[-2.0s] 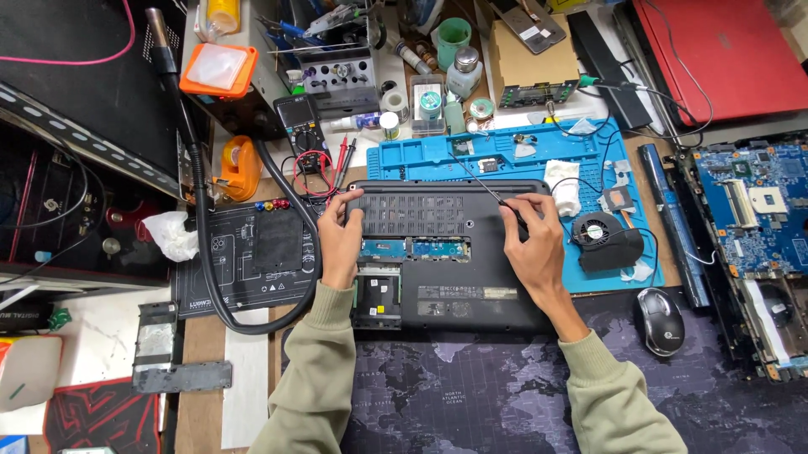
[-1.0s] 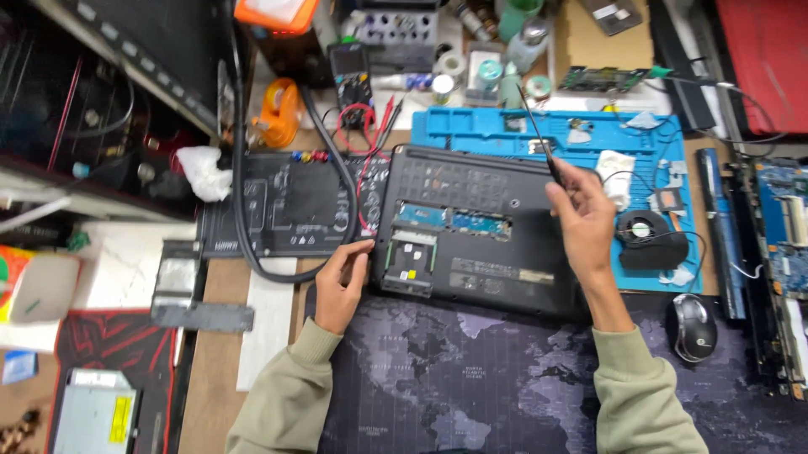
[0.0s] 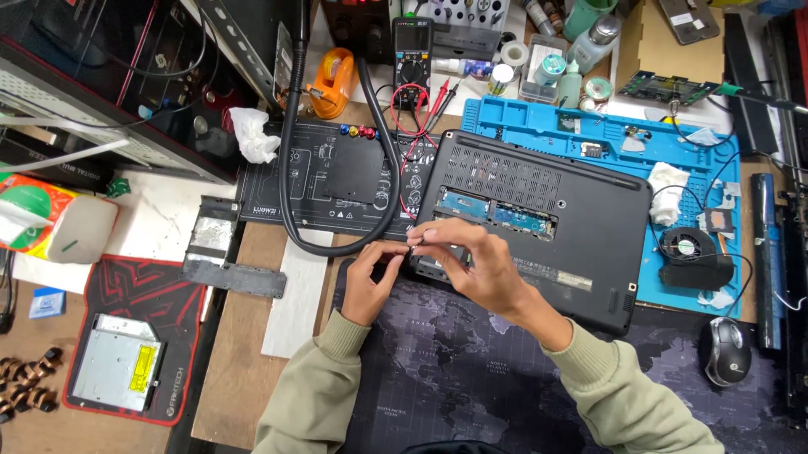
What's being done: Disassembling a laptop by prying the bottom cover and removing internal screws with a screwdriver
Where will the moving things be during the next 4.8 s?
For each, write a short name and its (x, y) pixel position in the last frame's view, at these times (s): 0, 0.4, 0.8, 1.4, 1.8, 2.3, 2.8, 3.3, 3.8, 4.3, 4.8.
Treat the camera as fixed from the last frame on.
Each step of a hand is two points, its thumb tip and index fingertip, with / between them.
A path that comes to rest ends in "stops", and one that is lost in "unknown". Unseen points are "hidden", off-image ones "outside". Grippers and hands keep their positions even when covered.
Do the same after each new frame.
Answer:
long blue-handled screwdriver: (418, 242) (416, 240) (417, 239) (413, 241) (419, 244) (411, 245) (411, 241) (422, 250) (585, 202) (601, 209) (598, 210)
left hand: (401, 255)/(409, 250) (413, 263)/(413, 259) (410, 260)/(412, 260) (414, 261)/(414, 261) (409, 260)/(414, 261) (412, 262)/(412, 262) (409, 262)/(407, 266) (415, 262)/(416, 254) (428, 239)/(424, 209) (429, 244)/(428, 206) (455, 173)/(457, 164)
right hand: (418, 249)/(427, 234) (415, 257)/(414, 242) (414, 262)/(412, 250) (418, 254)/(411, 245) (416, 264)/(419, 251) (418, 254)/(413, 244) (411, 260)/(409, 250) (422, 258)/(422, 237) (564, 192)/(560, 178) (583, 200)/(579, 188) (579, 201)/(577, 188)

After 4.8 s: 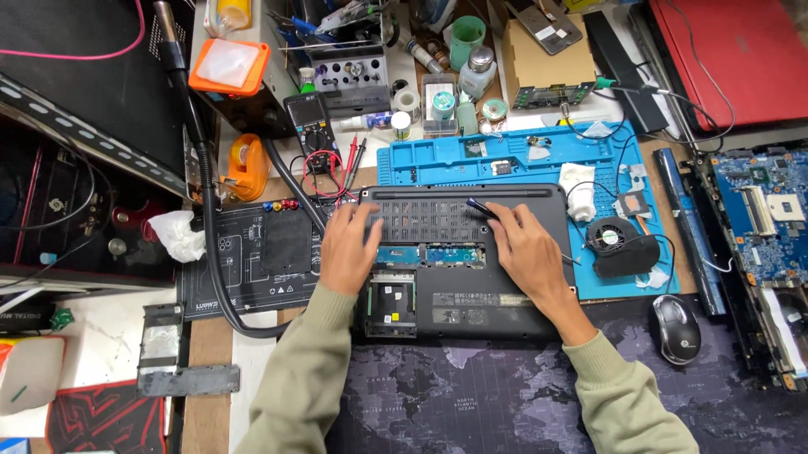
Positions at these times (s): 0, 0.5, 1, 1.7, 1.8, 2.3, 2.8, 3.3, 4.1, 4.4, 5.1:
long blue-handled screwdriver: (513, 227) (513, 224) (514, 225) (514, 226) (515, 226) (515, 228) (513, 229) (533, 243) (499, 212) stops
left hand: (379, 223)/(379, 213) (410, 176)/(405, 172) (411, 176)/(405, 175) (410, 175)/(404, 178) (413, 175)/(406, 177) (415, 208)/(412, 207) (421, 217)/(420, 210) (420, 220)/(423, 221) (433, 230)/(438, 222) (434, 230)/(440, 225) (438, 233)/(443, 231)
right hand: (493, 223)/(489, 211) (492, 222)/(489, 209) (493, 223)/(489, 211) (492, 225)/(488, 211) (492, 225)/(487, 211) (492, 224)/(489, 213) (492, 225)/(489, 214) (526, 226)/(507, 229) (525, 205)/(532, 193) stops

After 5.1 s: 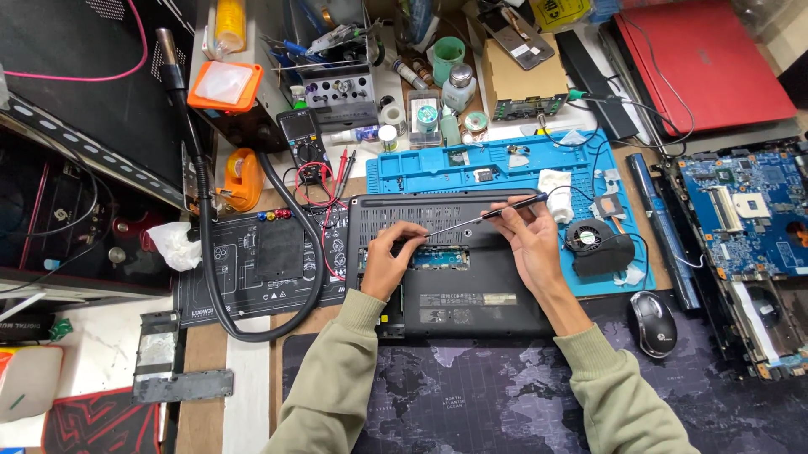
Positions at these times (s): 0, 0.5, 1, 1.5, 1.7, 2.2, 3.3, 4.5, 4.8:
long blue-handled screwdriver: (484, 217) (488, 217) (488, 219) (532, 198) (591, 182) (598, 168) (566, 160) stops
left hand: (424, 237)/(428, 235) (427, 239)/(432, 237) (426, 240)/(433, 239) (436, 230)/(439, 218) (475, 246)/(472, 228) (530, 243)/(529, 213) stops
right hand: (506, 209)/(512, 199) (511, 206)/(518, 199) (512, 210)/(520, 203) (562, 189)/(589, 170) (618, 174)/(685, 152) (620, 159)/(660, 138) (581, 136)/(598, 121) (583, 136)/(599, 125) (583, 136)/(602, 126)

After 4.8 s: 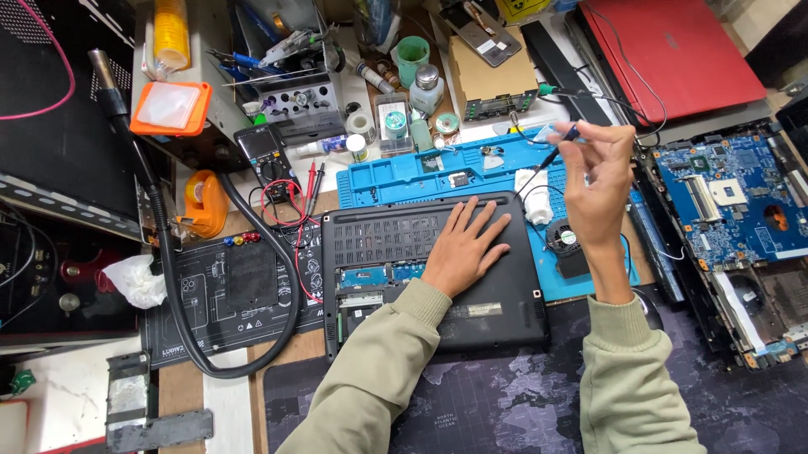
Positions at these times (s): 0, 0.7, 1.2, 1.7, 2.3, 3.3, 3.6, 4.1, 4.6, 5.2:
right hand: (562, 139)/(580, 128) (556, 148)/(584, 135) (560, 141)/(571, 131) (558, 144)/(581, 132) (544, 149)/(564, 134) (557, 143)/(570, 133) (558, 144)/(570, 135) (544, 153)/(566, 139) (549, 151)/(567, 136) (547, 150)/(570, 127)

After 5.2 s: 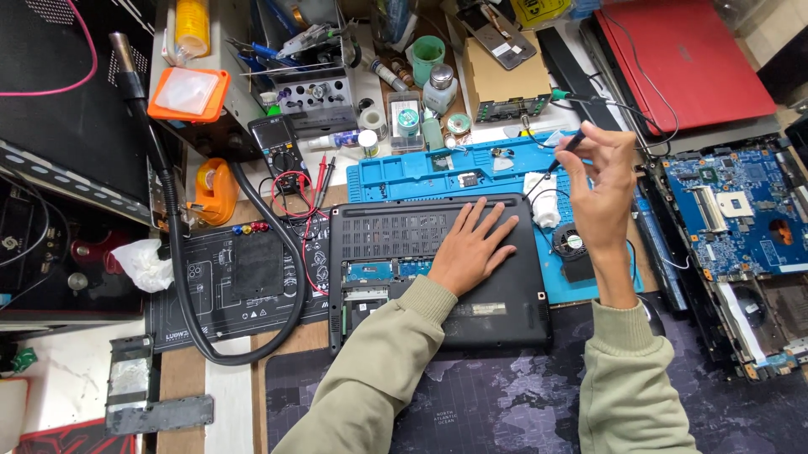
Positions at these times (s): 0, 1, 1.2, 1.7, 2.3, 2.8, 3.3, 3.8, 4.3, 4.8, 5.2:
long blue-handled screwdriver: (555, 164) (516, 189) (486, 231) (482, 230) (482, 226) (482, 225) (483, 224) (483, 224) (485, 224) (486, 223) (509, 236)
left hand: (516, 248)/(518, 218) (410, 266)/(410, 242) (379, 254)/(379, 233) (368, 207)/(372, 203) (375, 192)/(382, 192) (369, 193)/(375, 191) (383, 193)/(380, 191) (381, 191)/(377, 189) (380, 208)/(378, 205) (386, 241)/(385, 235) (391, 237)/(387, 236)
right hand: (562, 149)/(585, 128) (507, 190)/(497, 173) (466, 229)/(454, 213) (459, 235)/(457, 221) (463, 231)/(461, 218) (463, 230)/(460, 217) (463, 229)/(461, 217) (463, 229)/(458, 216) (464, 227)/(460, 216) (472, 223)/(467, 216) (505, 220)/(482, 220)

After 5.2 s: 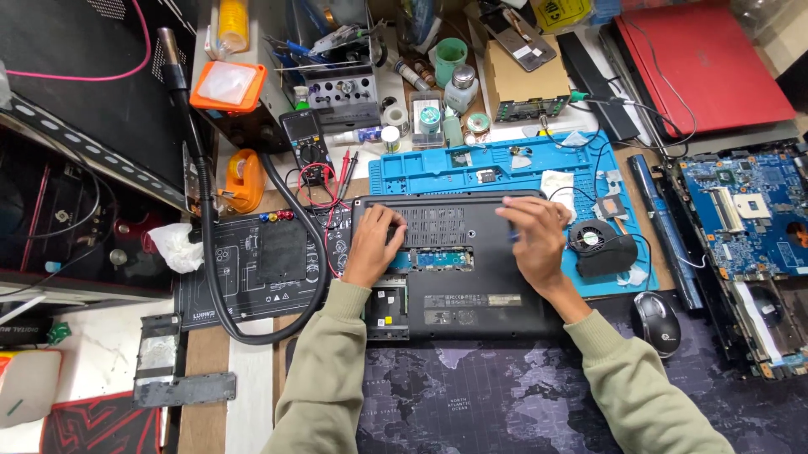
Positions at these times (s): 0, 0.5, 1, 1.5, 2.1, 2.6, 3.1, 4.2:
long blue-handled screwdriver: (520, 227) (474, 207) (477, 208) (475, 211) (474, 210) (475, 212) (478, 204) (324, 181)
left hand: (406, 229)/(402, 228) (409, 232)/(407, 226) (410, 229)/(411, 225) (412, 237)/(413, 233) (372, 211)/(361, 193) (394, 215)/(366, 201) (370, 225)/(348, 202) (369, 226)/(351, 210)
right hand: (517, 212)/(495, 211) (497, 199)/(501, 189) (496, 201)/(501, 190) (494, 203)/(500, 192) (498, 201)/(505, 187) (498, 201)/(503, 188) (500, 192)/(527, 170) (324, 172)/(317, 149)

